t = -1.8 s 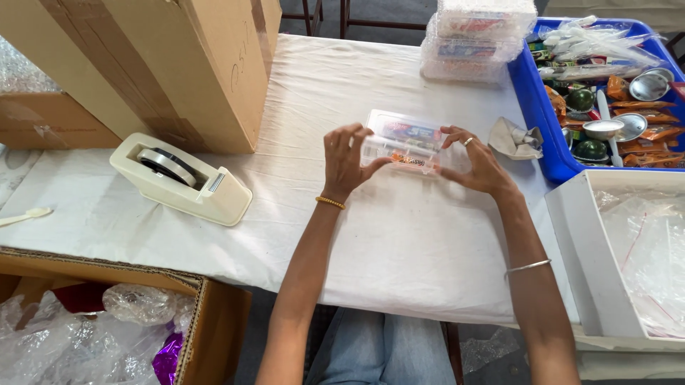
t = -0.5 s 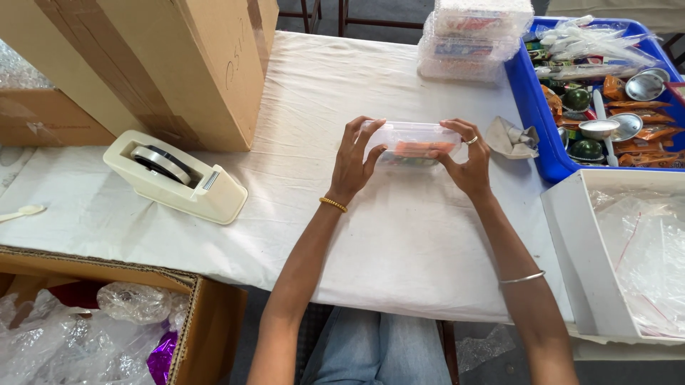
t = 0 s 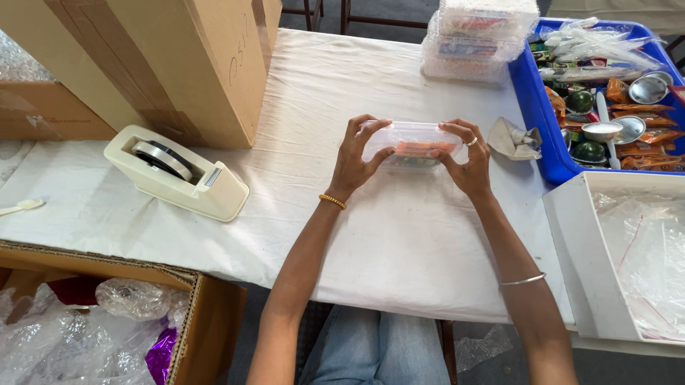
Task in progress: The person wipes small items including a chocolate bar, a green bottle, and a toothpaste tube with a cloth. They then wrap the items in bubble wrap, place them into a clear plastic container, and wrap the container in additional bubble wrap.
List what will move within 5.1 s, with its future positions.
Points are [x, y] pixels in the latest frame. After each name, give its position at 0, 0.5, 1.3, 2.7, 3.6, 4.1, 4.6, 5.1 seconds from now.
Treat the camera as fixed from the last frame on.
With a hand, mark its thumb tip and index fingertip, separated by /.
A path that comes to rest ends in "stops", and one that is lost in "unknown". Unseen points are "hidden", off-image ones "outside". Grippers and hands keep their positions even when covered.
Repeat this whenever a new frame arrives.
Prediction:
clear plastic container with small items: [413, 143] [412, 144] [416, 144] [408, 129] [392, 116] [396, 114] [397, 139] [397, 139]
bubble wrap sheet: hidden hidden hidden hidden hidden outside outside [259, 148]
crumpled piece of bubble wrap: hidden hidden hidden hidden hidden hidden [29, 337] outside
left hand: [396, 151]/[388, 121] [395, 152]/[392, 125] [395, 146]/[393, 121] [368, 145]/[387, 134] [93, 373]/[31, 362] outside outside [287, 276]/[170, 181]
right hand: [428, 152]/[442, 125] [428, 153]/[440, 130] [428, 152]/[442, 127] [431, 158]/[431, 149] [418, 142]/[422, 140] [422, 138]/[425, 134] [367, 154]/[379, 130] [285, 180]/[288, 180]

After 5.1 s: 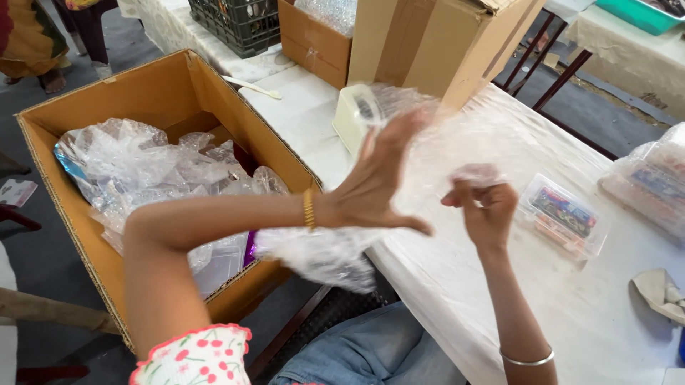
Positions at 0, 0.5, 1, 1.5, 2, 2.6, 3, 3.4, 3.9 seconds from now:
bubble wrap sheet: [449, 155] [572, 131] [629, 239] [568, 243] [544, 222] [518, 245] [522, 260] [532, 242] [523, 257]
crumpled piece of bubble wrap: [319, 255] [290, 220] [268, 204] hidden hidden hidden hidden hidden hidden
left hand: [429, 236]/[425, 130] [309, 210]/[320, 184] [289, 209]/[290, 186] [583, 200]/[578, 164] [571, 171]/[566, 185] [496, 163]/[483, 167] [512, 167]/[499, 165] [514, 166]/[498, 176] [524, 175]/[515, 162]
right hand: [450, 187]/[450, 189] [602, 164]/[597, 173] outside/[675, 219] [646, 232]/[662, 231] [548, 234]/[589, 231] [595, 282]/[598, 280] [547, 262]/[596, 212] [632, 254]/[618, 252] [606, 254]/[595, 267]

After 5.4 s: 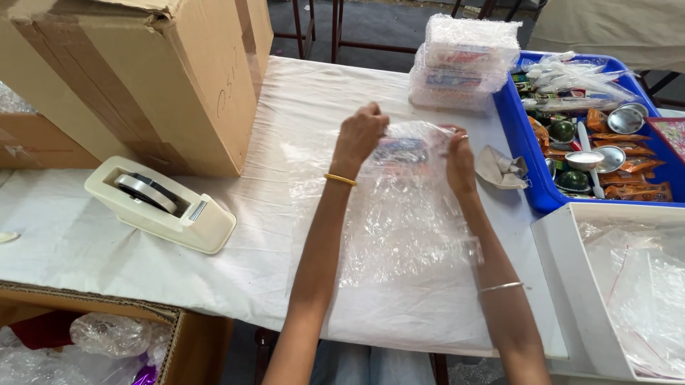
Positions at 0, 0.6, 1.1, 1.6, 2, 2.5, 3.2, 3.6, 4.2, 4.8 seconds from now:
clear plastic container with small items: [401, 157] [411, 162] [439, 175] [493, 165] [461, 153] [391, 172] [384, 177] [378, 175] [379, 161] [368, 153]
bubble wrap sheet: [394, 209] [366, 203] [376, 189] [385, 191] [401, 192] [367, 199] [372, 192] [369, 188] stops
left hand: [386, 135]/[385, 127] [360, 120]/[353, 119] [364, 120]/[360, 118] [395, 162]/[391, 153] [412, 202]/[394, 148] [338, 163]/[339, 150] [323, 172]/[295, 160] [323, 167]/[288, 151] [332, 119]/[329, 127] [318, 118]/[315, 129]
right hand: [453, 138]/[441, 138] [417, 202]/[431, 150] [441, 224]/[466, 182] [510, 186]/[513, 187] [492, 185]/[463, 182] [418, 182]/[401, 189] [415, 180]/[414, 172] [406, 181]/[414, 181] [384, 199]/[394, 165] [383, 183]/[398, 165]

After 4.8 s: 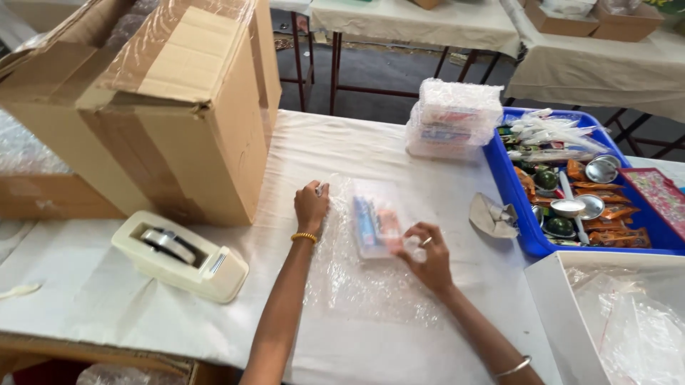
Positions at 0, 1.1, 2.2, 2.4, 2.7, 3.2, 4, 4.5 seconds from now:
clear plastic container with small items: [377, 220] [371, 229] [369, 217] [374, 220] [376, 232] [377, 239] stops
bubble wrap sheet: [375, 251] [376, 254] [370, 235] [379, 239] [381, 240] [377, 251] [369, 245] [370, 249]
left hand: [327, 183]/[324, 193] [324, 179]/[325, 189] [346, 204]/[340, 202] [358, 214]/[344, 209] [359, 215]/[344, 220] [330, 203]/[300, 191] [343, 208]/[347, 209] [365, 226]/[366, 208]
right hand: [393, 251]/[407, 234] [417, 225]/[424, 203] [364, 253]/[384, 215] [377, 235]/[403, 211] [395, 222]/[405, 209] [423, 221]/[446, 216] [390, 241]/[396, 223] [381, 255]/[381, 231]

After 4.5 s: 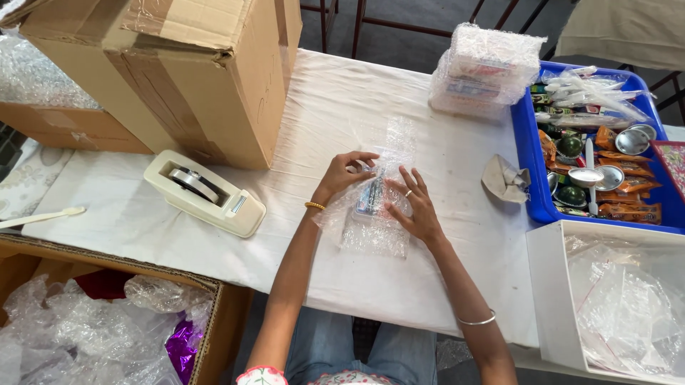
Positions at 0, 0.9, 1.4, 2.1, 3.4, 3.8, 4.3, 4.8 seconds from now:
clear plastic container with small items: [380, 197] [397, 192] [393, 194] [397, 184] [400, 183] [403, 189] stops
bubble wrap sheet: [375, 198] [395, 193] [393, 194] [403, 183] [401, 183] [403, 188] stops
strip of clear tape: hidden hidden hidden [242, 199] [309, 192] [403, 172] [412, 177] [423, 181]
left hand: [372, 174]/[376, 156] [404, 199]/[400, 162] [403, 208]/[399, 160] [413, 203]/[409, 155] [404, 197]/[407, 154] [410, 207]/[405, 156] stops
right hand: [385, 205]/[388, 181] [406, 193]/[402, 181] [416, 176]/[426, 157] [226, 189]/[243, 195] [317, 182]/[318, 190] [398, 166]/[408, 178] [408, 179]/[435, 176] [427, 175]/[429, 172]

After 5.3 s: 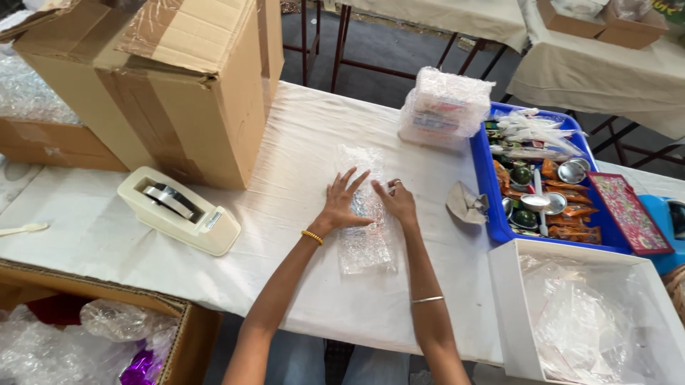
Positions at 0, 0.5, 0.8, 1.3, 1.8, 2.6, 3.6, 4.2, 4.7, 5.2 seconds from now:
clear plastic container with small items: [367, 212] [381, 194] [379, 188] [383, 194] [385, 197] [389, 198] stops
bubble wrap sheet: [367, 212] [377, 199] [378, 193] [383, 197] [383, 199] [387, 200] [386, 207] stops
left hand: [374, 227]/[369, 173] [383, 222]/[372, 156] [376, 175]/[335, 121] [389, 175]/[377, 154] [391, 168]/[380, 162] [377, 161]/[380, 152] [388, 179]/[387, 157] [391, 188]/[388, 164] [393, 198]/[391, 163] [402, 186]/[389, 166]
right hand: [376, 183]/[389, 187] [380, 175]/[409, 162] [382, 180]/[401, 153] [395, 177]/[411, 160] [405, 177]/[402, 170] [398, 176]/[407, 172] [387, 186]/[406, 160] [402, 185]/[400, 177] [397, 193]/[398, 189] [398, 193]/[417, 186]

